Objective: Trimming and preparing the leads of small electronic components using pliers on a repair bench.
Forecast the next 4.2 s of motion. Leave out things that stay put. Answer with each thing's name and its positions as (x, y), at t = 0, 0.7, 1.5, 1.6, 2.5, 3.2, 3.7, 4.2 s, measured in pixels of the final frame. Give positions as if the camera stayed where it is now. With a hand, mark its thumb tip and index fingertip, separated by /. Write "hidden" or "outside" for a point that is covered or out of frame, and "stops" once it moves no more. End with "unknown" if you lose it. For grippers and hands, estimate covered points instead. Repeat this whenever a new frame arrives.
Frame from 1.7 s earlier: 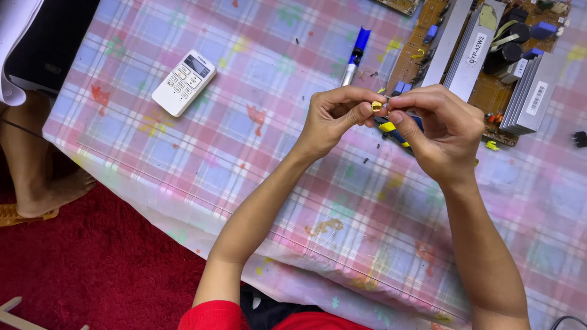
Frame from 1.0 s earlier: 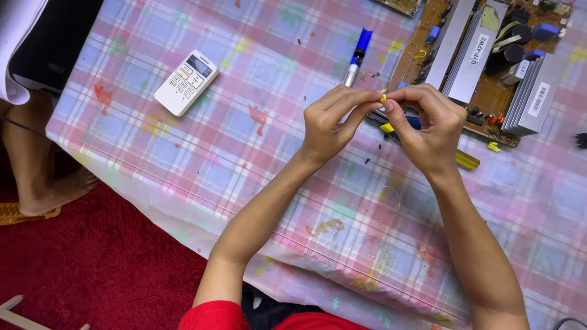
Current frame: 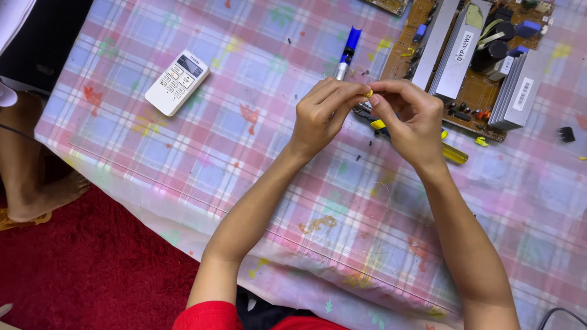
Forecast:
small yellow coil with copper wire: (369, 93) (370, 107) (347, 95) (350, 95) hidden hidden outside (385, 45)
blue and yellow cutting pliers: (380, 124) (386, 124) (427, 99) (432, 90) (383, 96) (379, 107) (464, 58) (415, 104)
yellow-handled screwdriver: (447, 150) (447, 150) (436, 160) (443, 164) (445, 183) stops
left hand: (364, 94)/(370, 90) (375, 115)/(374, 108) (347, 97)/(344, 91) (350, 97)/(347, 91) (324, 80)/(328, 79) (313, 73)/(319, 73) outside (382, 47)/(392, 29)
right hand: (371, 96)/(369, 87) (398, 142)/(405, 130) (433, 89)/(428, 110) (440, 75)/(427, 101) (366, 107)/(358, 109) (357, 138)/(342, 97) (421, 101)/(402, 74) (394, 141)/(374, 119)

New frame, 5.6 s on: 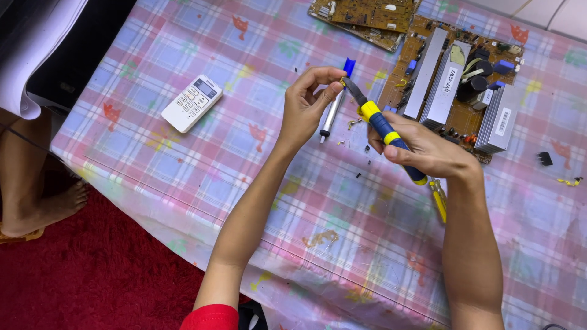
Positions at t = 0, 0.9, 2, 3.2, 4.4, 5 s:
small yellow coil with copper wire: (342, 83) (363, 95) (361, 102) (378, 114) (387, 121) (382, 116)
blue and yellow cutting pliers: (381, 126) (393, 145) (414, 146) (389, 149) stops
left hand: (341, 82)/(343, 70) (358, 99)/(367, 90) (358, 103)/(367, 96) (374, 124)/(371, 113) (382, 132)/(378, 122) (374, 120)/(376, 115)
right hand: (379, 152)/(378, 156) (393, 151)/(399, 142) (418, 153)/(415, 168) (385, 113)/(387, 110) (392, 114)/(388, 121) (386, 116)/(388, 117)

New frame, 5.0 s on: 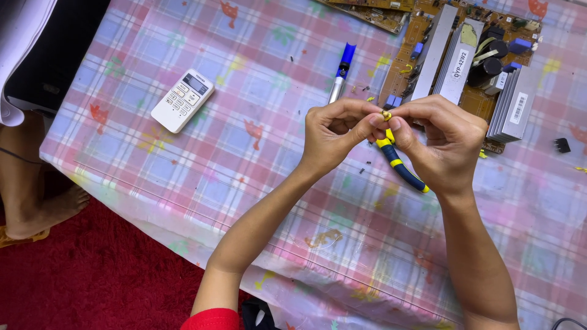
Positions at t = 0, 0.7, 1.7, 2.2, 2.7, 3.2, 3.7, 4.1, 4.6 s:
small yellow coil with copper wire: (386, 116) (384, 124) (388, 111) (383, 127) (386, 116) (382, 120) (386, 114) stops
left hand: (378, 120)/(380, 114) (382, 127)/(377, 124) (384, 113)/(387, 111) (381, 127)/(384, 133) (382, 122)/(385, 123) (381, 126)/(381, 125) (385, 123)/(385, 119) stops

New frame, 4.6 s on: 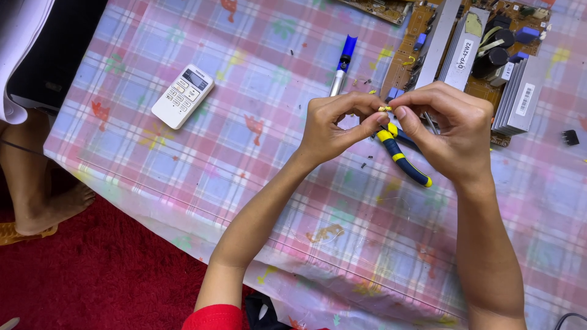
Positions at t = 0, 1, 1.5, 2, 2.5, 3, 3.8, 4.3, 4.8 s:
small yellow coil with copper wire: (385, 109) (390, 119) (390, 114) (399, 113) (393, 111) (388, 111) (392, 109) (382, 100) (389, 105)
left hand: (384, 118)/(382, 112) (390, 127)/(385, 123) (386, 120)/(389, 117) (398, 126)/(398, 106) (387, 113)/(387, 106) (383, 111)/(387, 107) (388, 112)/(387, 109) (378, 103)/(378, 101) (387, 109)/(385, 105)
right hand: (397, 104)/(396, 105) (393, 113)/(405, 119) (397, 110)/(402, 116) (415, 104)/(410, 109) (403, 115)/(409, 122) (430, 100)/(429, 108) (400, 98)/(400, 96) (498, 70)/(503, 72) (401, 100)/(406, 86)

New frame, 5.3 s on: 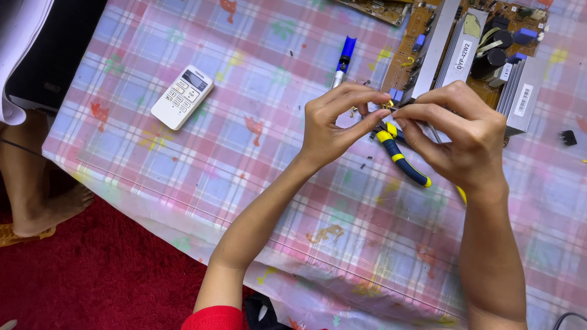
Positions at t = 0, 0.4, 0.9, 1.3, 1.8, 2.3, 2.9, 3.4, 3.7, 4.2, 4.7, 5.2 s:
small yellow coil with copper wire: (388, 105) (385, 110) (382, 99) (370, 84) (381, 99) (358, 81) (342, 64) (354, 74) (346, 70) (366, 87) (354, 82) (371, 92)
left hand: (386, 111)/(386, 100) (380, 111)/(388, 103) (378, 102)/(378, 98) (364, 89)/(365, 84) (379, 102)/(378, 98) (352, 82)/(354, 75) (338, 69)/(337, 66) (350, 77)/(348, 62) (343, 70)/(343, 62) (358, 86)/(362, 83) (349, 87)/(347, 82) (365, 93)/(366, 91)
right hand: (397, 112)/(398, 113) (418, 102)/(421, 104) (422, 96)/(421, 102) (423, 94)/(423, 99) (451, 84)/(450, 89) (428, 90)/(425, 96) (412, 103)/(414, 112) (402, 87)/(399, 72) (351, 69)/(349, 62) (374, 86)/(377, 86) (375, 98)/(382, 92) (387, 90)/(396, 85)

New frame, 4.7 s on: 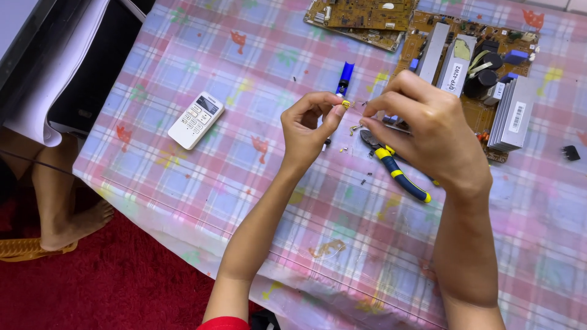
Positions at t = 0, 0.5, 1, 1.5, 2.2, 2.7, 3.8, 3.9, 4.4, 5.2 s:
small yellow coil with copper wire: (346, 104) (361, 112) (348, 99) (364, 114) (330, 89) (363, 110) (362, 109) (363, 111) (363, 113) (362, 107)
left hand: (342, 108)/(339, 104) (356, 113)/(356, 111) (345, 103)/(343, 102) (359, 116)/(356, 117) (327, 95)/(327, 93) (358, 112)/(355, 114) (356, 108)/(358, 106) (357, 109)/(358, 108) (365, 119)/(364, 108) (362, 114)/(362, 103)
right hand: (363, 118)/(368, 112) (372, 110)/(380, 106) (363, 125)/(364, 121) (400, 95)/(405, 98) (359, 126)/(364, 122) (432, 56)/(436, 59) (365, 102)/(367, 103) (367, 105)/(368, 106) (370, 112)/(376, 111) (369, 107)/(373, 106)

